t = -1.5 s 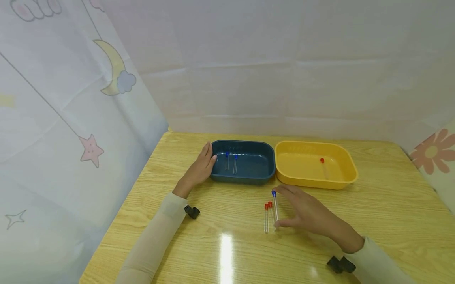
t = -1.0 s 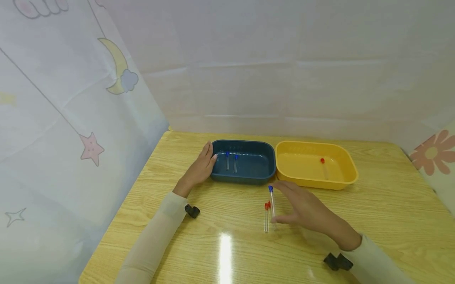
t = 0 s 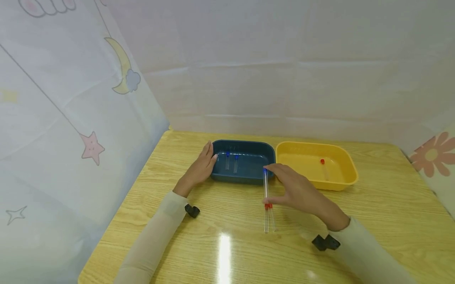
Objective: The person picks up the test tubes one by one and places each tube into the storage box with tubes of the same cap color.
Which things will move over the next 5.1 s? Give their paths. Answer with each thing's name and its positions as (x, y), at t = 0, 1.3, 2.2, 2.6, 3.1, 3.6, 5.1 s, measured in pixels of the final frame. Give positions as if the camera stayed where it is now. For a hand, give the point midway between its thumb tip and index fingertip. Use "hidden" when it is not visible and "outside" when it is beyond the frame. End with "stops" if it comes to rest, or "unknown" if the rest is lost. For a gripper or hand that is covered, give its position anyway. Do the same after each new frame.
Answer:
blue-capped tube (LED-like): (266, 185) (260, 170) (256, 164) (255, 163) (253, 165) (252, 165) (251, 161)
right hand: (269, 185) (262, 171) (259, 166) (257, 165) (256, 166) (255, 166) (254, 162)

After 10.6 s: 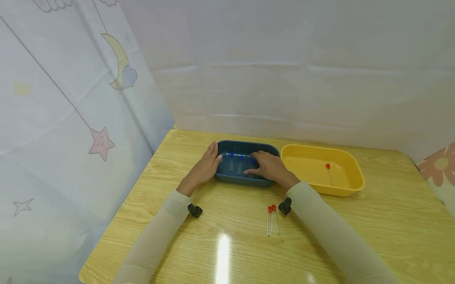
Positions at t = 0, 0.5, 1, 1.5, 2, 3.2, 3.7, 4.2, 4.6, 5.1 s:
right hand: (252, 165) (250, 163) (251, 162) (251, 163) (254, 163) (268, 164) (277, 163) (284, 164) (290, 163) (294, 162)

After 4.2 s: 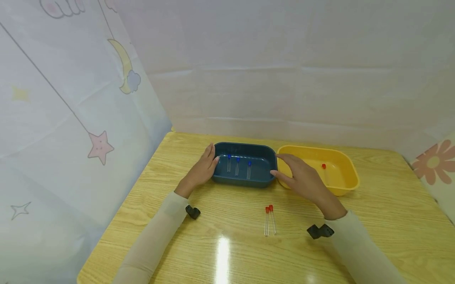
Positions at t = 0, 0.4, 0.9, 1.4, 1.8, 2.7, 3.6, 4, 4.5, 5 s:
right hand: (280, 164) (285, 164) (290, 163) (294, 161) (298, 159) (309, 155) (320, 152) (326, 152) unknown

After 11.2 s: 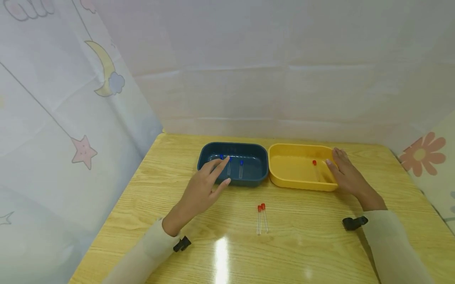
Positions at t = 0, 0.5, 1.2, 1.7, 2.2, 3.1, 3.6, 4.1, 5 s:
left hand: (234, 170) (241, 180) (253, 196) (258, 205) (262, 211) (263, 221) (265, 223) stops

